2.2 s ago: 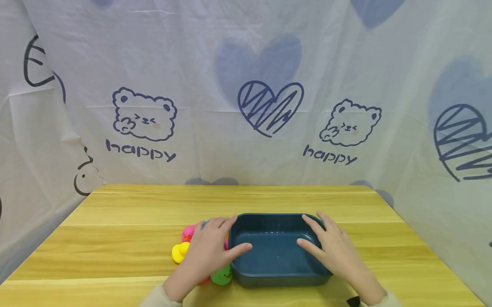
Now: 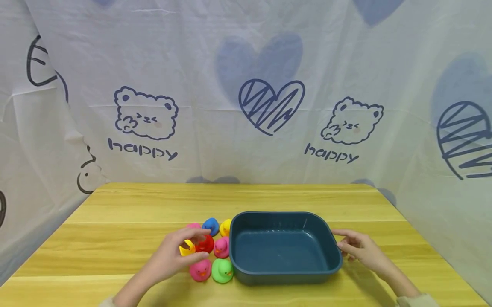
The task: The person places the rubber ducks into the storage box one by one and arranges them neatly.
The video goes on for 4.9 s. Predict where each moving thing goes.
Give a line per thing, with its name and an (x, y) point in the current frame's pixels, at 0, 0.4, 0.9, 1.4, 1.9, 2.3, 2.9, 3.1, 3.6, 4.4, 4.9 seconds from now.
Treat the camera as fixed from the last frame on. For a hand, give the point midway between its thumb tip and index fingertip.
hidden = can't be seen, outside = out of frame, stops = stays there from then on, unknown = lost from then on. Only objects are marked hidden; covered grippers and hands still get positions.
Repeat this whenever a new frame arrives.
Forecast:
pink rubber duck: (201, 270) (201, 270) (201, 270) (201, 270) (201, 270) (201, 270) (201, 271) (201, 270) (201, 266) (205, 250) (212, 242)
left hand: (211, 239) (207, 245) (203, 252) (203, 258) (202, 262) (204, 262) (203, 263) (204, 261) (205, 258) (210, 245) (215, 239)

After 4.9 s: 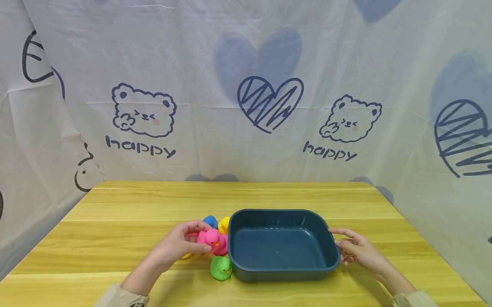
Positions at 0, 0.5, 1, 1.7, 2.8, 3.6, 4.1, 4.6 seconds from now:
pink rubber duck: (210, 240) (225, 233) (249, 223) (279, 213) (305, 219) (310, 226) (309, 230) (305, 234)
left hand: (214, 237) (227, 227) (248, 217) (274, 206) (298, 211) (301, 218) (300, 224) (300, 224)

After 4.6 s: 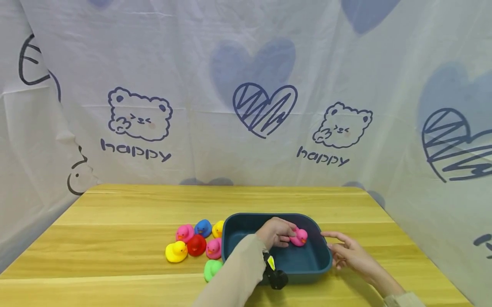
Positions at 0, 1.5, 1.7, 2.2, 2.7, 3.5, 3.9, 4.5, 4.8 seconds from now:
left hand: (293, 227) (288, 216) (285, 217) (274, 219) (261, 221) (231, 221) (219, 228) (215, 243) (213, 248)

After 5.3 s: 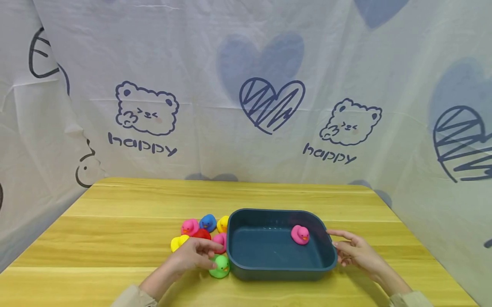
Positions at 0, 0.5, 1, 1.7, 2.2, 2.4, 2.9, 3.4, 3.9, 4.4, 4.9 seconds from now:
green rubber duck: (220, 266) (220, 266) (220, 266) (216, 261) (215, 251) (212, 245) (220, 234) (236, 229) (247, 225) (263, 222) (274, 220)
left hand: (220, 252) (221, 253) (221, 256) (219, 251) (215, 242) (215, 236) (223, 227) (237, 223) (246, 217) (259, 215) (268, 213)

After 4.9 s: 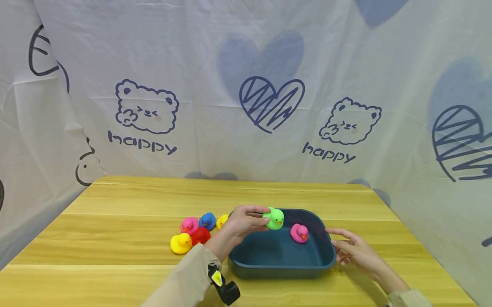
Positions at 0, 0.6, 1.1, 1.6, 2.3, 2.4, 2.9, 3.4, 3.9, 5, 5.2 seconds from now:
green rubber duck: (274, 218) (284, 216) (290, 219) (290, 224) (287, 229) (287, 229) (284, 232) stops
left hand: (267, 212) (277, 210) (283, 215) (283, 218) (281, 224) (280, 224) (278, 226) (277, 223) (278, 217) (271, 210) (267, 209)

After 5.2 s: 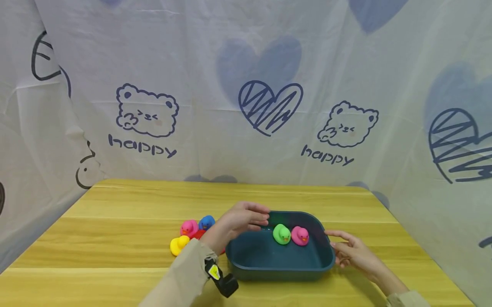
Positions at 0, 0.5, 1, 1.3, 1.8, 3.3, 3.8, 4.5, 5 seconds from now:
left hand: (266, 211) (253, 212) (234, 211) (224, 212) (208, 217) (183, 229) (182, 235) (186, 238) (185, 232)

